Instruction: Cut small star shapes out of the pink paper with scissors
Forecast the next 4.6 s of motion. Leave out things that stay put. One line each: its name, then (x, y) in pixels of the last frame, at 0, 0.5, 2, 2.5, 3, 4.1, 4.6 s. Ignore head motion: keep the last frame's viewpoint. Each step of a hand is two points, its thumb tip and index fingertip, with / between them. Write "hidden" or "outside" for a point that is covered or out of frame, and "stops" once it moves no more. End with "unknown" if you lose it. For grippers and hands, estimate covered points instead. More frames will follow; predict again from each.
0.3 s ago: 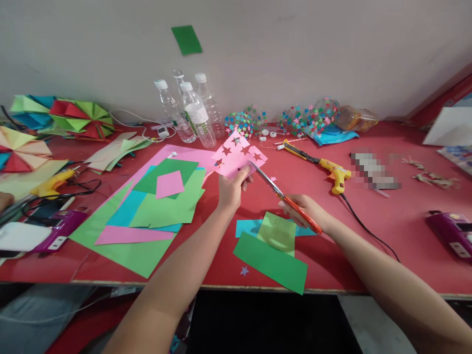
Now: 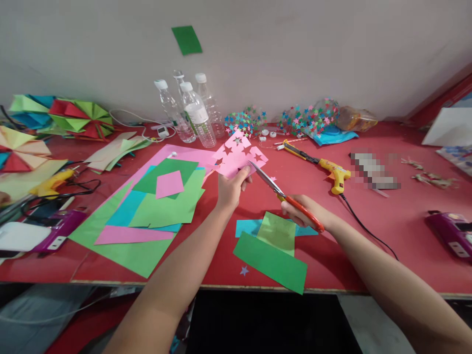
left hand: (249, 166)/(247, 173) (249, 165)/(246, 173) (247, 167)/(246, 173) (244, 162)/(241, 164) (251, 167)/(257, 178) (250, 169)/(259, 181) (246, 164)/(246, 167)
right hand: (276, 205)/(288, 215) (275, 205)/(289, 216) (275, 205)/(290, 215) (276, 201)/(288, 215) (277, 199)/(278, 218) (272, 200)/(279, 218) (274, 200)/(285, 216)

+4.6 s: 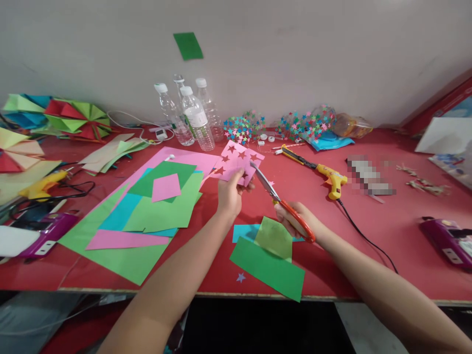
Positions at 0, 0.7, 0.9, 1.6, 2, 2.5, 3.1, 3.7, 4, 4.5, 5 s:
pink paper with star cutouts: (237, 163) (238, 160) (237, 159) (245, 152) (242, 151) (242, 152) (242, 154) (243, 155) stops

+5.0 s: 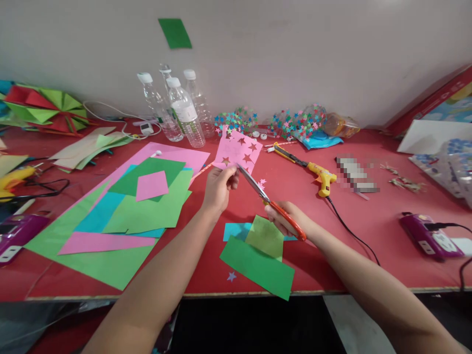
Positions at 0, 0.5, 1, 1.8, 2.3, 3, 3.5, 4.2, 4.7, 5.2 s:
pink paper with star cutouts: (237, 150) (238, 149) (238, 151) (236, 153) (236, 154) (236, 154) (239, 150) (241, 152) (246, 157) (247, 159)

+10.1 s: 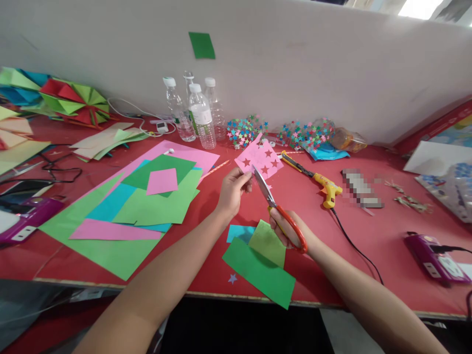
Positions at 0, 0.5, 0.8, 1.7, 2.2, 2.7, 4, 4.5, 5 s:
pink paper with star cutouts: (259, 158) (260, 159) (260, 160) (260, 161) (260, 167) (260, 170) (258, 178) stops

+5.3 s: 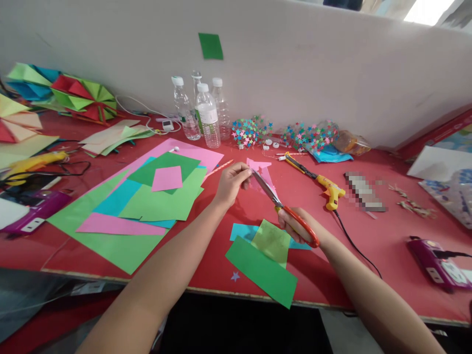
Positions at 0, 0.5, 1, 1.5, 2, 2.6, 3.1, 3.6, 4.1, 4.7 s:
pink paper with star cutouts: (260, 175) (261, 175) (261, 175) (262, 175) (266, 175) (265, 177) (266, 174) (270, 172) (271, 172) (261, 173)

